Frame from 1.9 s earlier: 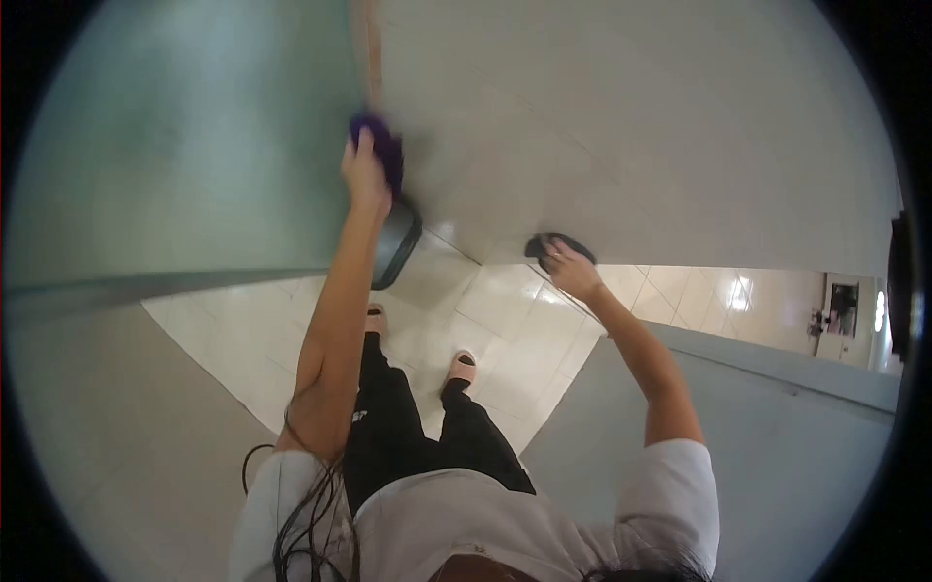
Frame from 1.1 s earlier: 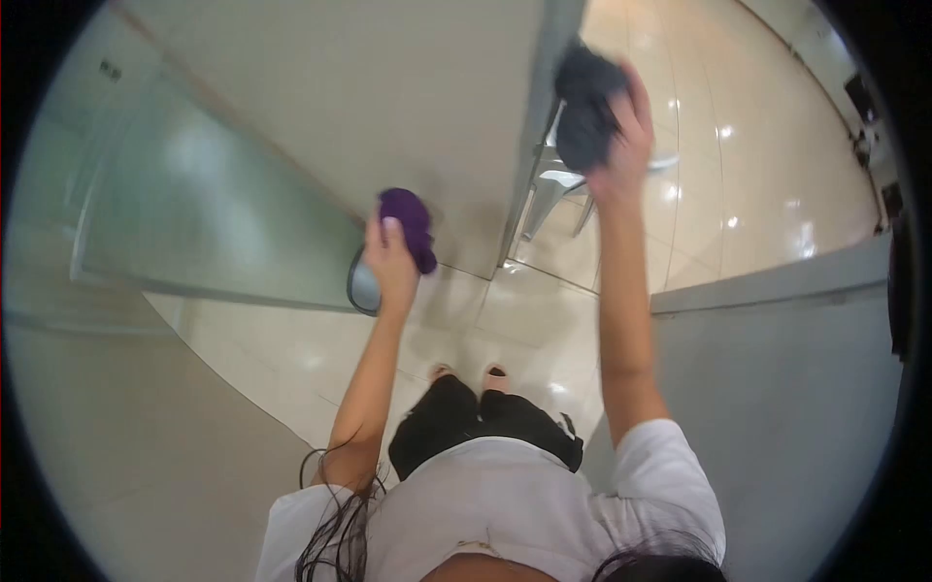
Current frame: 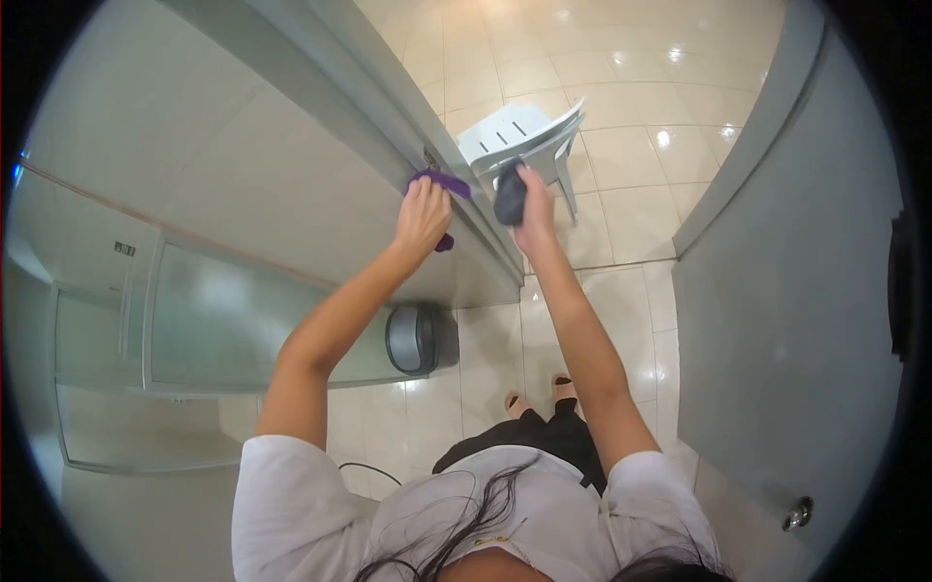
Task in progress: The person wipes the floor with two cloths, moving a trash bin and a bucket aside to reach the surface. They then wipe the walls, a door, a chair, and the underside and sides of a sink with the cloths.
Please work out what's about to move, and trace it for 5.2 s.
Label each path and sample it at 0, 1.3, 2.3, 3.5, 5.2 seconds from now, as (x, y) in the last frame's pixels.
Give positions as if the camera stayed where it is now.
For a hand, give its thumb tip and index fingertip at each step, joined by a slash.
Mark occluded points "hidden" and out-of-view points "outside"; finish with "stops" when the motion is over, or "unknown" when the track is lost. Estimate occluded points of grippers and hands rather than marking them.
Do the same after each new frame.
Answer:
purple cloth: (440, 192) (365, 113) (334, 112) (353, 137) (348, 244)
dark grey cloth: (510, 194) (427, 127) (456, 167) (506, 238) (491, 228)
left hand: (439, 203)/(438, 194) (353, 125)/(361, 111) (335, 125)/(334, 109) (361, 115)/(339, 102) (322, 179)/(315, 162)
right hand: (516, 167)/(511, 159) (416, 148)/(406, 127) (457, 149)/(454, 149) (502, 235)/(504, 232) (484, 242)/(487, 233)

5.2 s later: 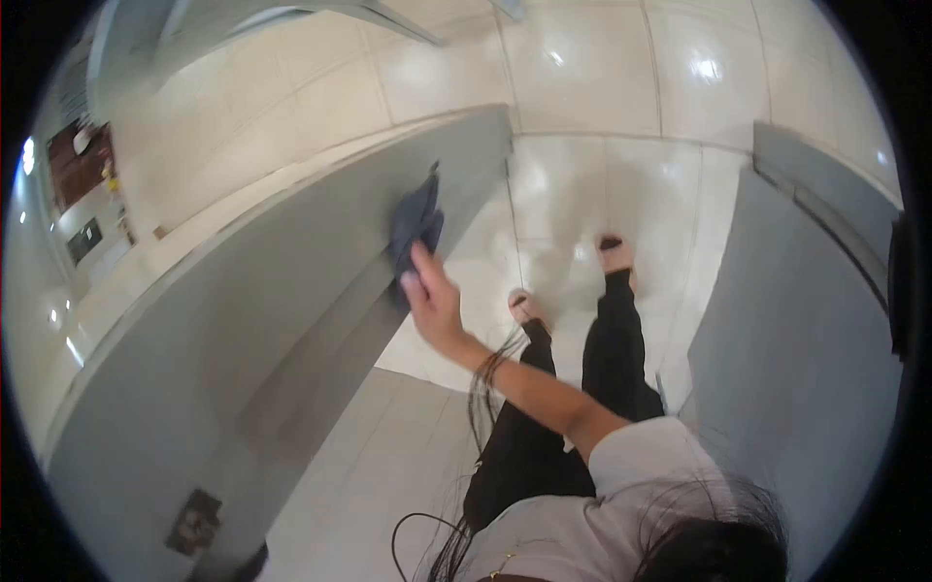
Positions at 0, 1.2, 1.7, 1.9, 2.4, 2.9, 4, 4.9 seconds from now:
purple cloth: (250, 565) (301, 462) (274, 526) (283, 528) (340, 474) (578, 430) (407, 337) (488, 333)
dark grey cloth: (414, 233) (498, 196) (512, 203) (491, 252) (464, 276) (600, 379) (507, 236) (541, 198)
left hand: outside (271, 498)/(262, 517) (292, 522)/(280, 546) (299, 524)/(290, 543) (355, 492)/(323, 501) (581, 441)/(577, 454) (408, 358)/(391, 369) (482, 334)/(484, 351)
right hand: (402, 293)/(406, 261) (499, 194)/(498, 182) (516, 193)/(517, 185) (480, 259)/(480, 242) (473, 252)/(457, 238) (598, 445)/(598, 464) (498, 259)/(490, 254) (529, 208)/(536, 213)

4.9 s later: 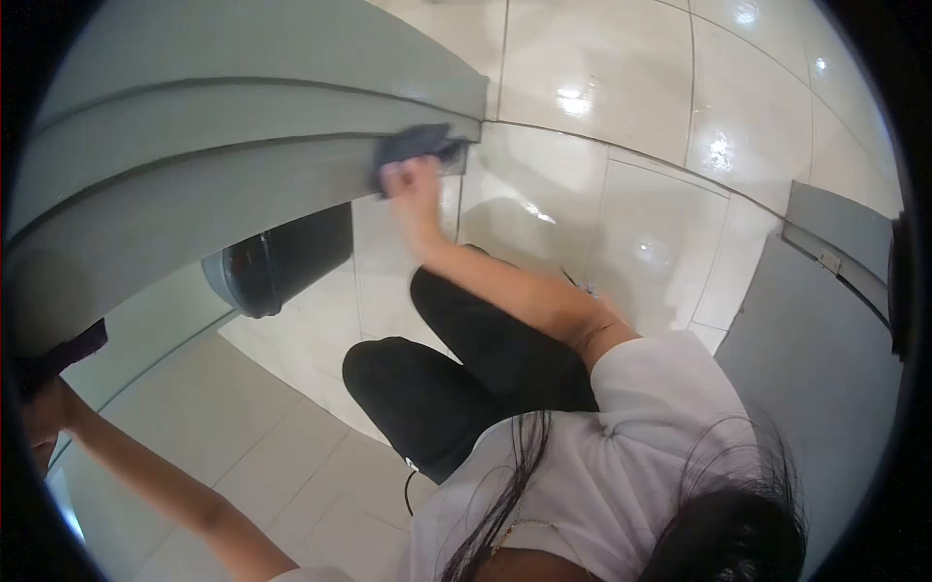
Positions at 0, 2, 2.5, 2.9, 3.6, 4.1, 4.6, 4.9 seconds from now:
purple cloth: (58, 354) hidden hidden (375, 378) (428, 390) (351, 368) (393, 354) (398, 414)
dark grey cloth: (415, 153) (731, 336) (614, 264) (492, 205) (430, 315) (394, 224) (391, 242) (367, 335)
right hand: (383, 166)/(397, 181) (726, 336)/(728, 333) unknown

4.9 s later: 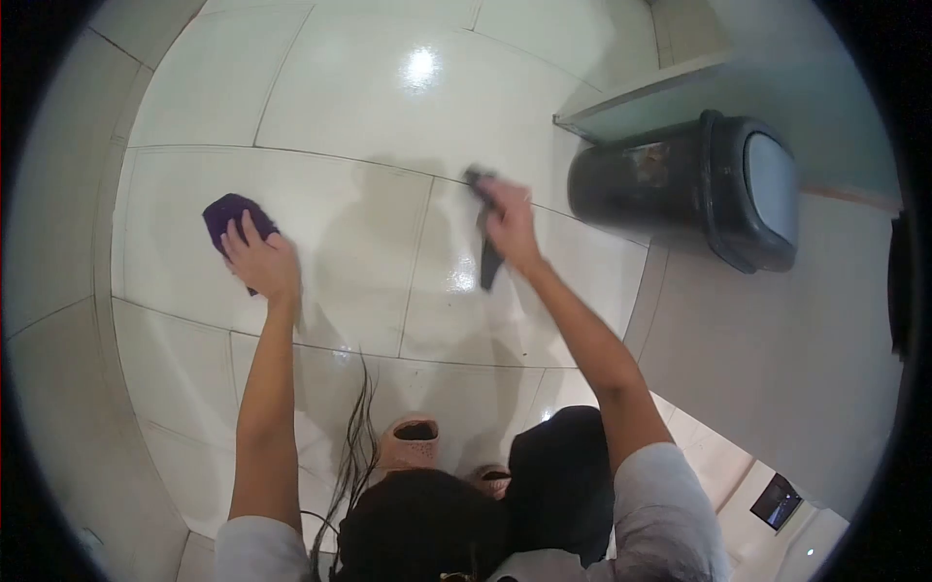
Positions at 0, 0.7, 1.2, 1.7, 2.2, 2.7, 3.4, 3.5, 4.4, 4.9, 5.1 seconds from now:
purple cloth: (237, 228) (235, 220) (232, 218) (195, 176) (164, 63) (159, 112) (177, 173) (178, 172) (180, 176) (198, 356) (198, 356)
dark grey cloth: (488, 221) (492, 9) (225, 157) (378, 34) outside (274, 4) outside (225, 4) (262, 21) (214, 120) (184, 83)
left hand: (265, 234)/(245, 208) (265, 233)/(245, 204) (262, 234)/(233, 206) (219, 172)/(192, 158) (180, 61)/(164, 52) (180, 114)/(170, 100) (205, 175)/(186, 158) (205, 175)/(187, 156) (205, 171)/(188, 155) (218, 339)/(192, 341) (222, 338)/(196, 340)
right hand: (496, 212)/(485, 178) (471, 23)/(471, 5) (253, 148)/(223, 137) (394, 70)/(385, 37) outside (301, 21)/outside outside (224, 17)/outside (261, 41)/(256, 18) (222, 106)/(207, 93) (181, 100)/(173, 81)

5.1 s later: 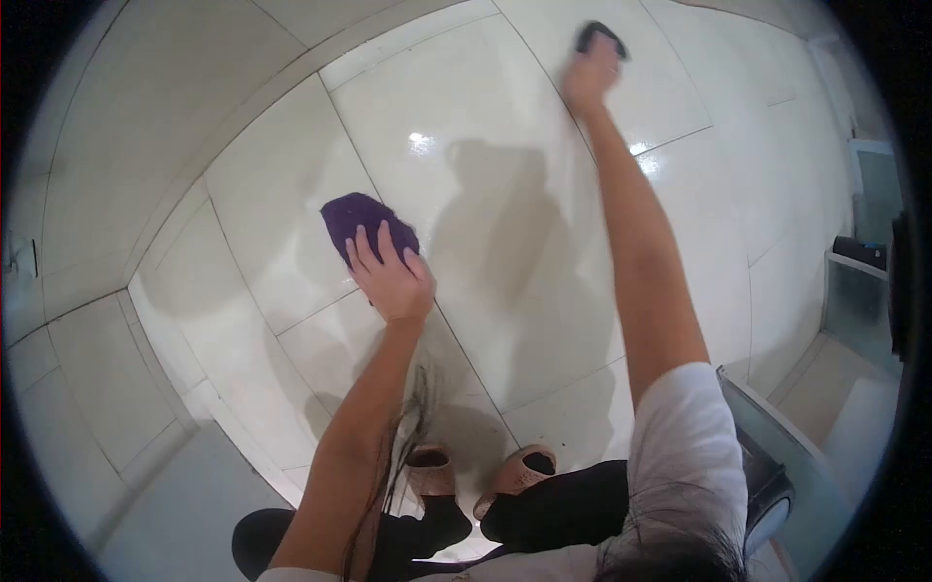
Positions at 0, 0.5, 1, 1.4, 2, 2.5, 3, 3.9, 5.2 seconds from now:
purple cloth: (367, 233) (364, 231) (364, 232) (365, 230) (363, 232) (365, 229) (223, 346) (249, 448) (83, 410)
dark grey cloth: (600, 42) (393, 134) (363, 89) (356, 41) (386, 81) (557, 215) (584, 238) hidden hidden
left hand: (407, 249)/(383, 220) (404, 250)/(379, 218) (405, 251)/(385, 221) (406, 248)/(382, 219) (405, 248)/(381, 219) (398, 249)/(394, 222) (215, 308)/(217, 290) (227, 431)/(238, 430) (62, 421)/(67, 392)
right hand: (582, 47)/(597, 27) (417, 112)/(405, 85) (385, 99)/(388, 83) (352, 26)/(376, 11) (382, 105)/(358, 82) (587, 206)/(620, 171) (581, 256)/(585, 239) unknown

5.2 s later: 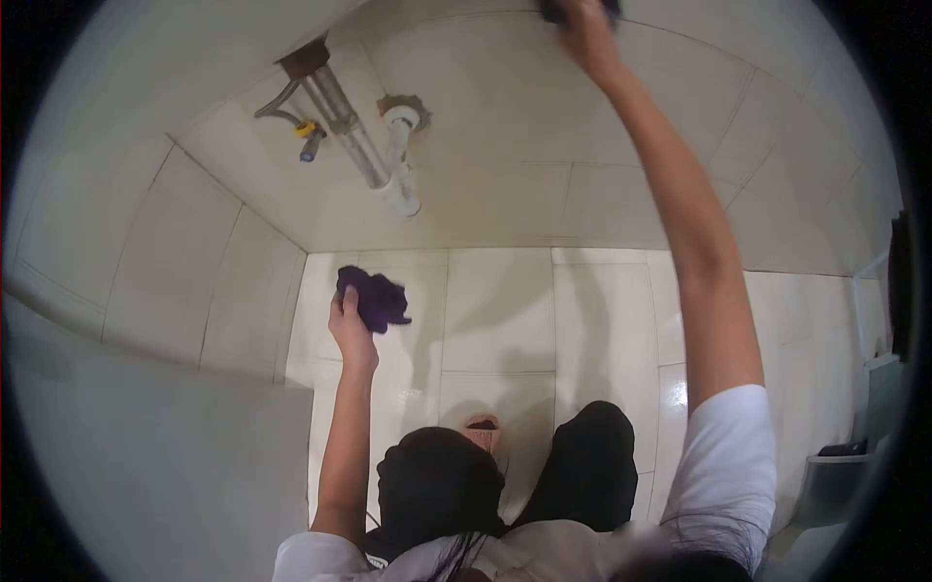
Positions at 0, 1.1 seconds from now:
purple cloth: (373, 298) (257, 105)
dark grey cloth: (578, 9) outside
left hand: (348, 284)/(354, 277) (239, 82)/(267, 33)
right hand: (565, 9)/outside outside

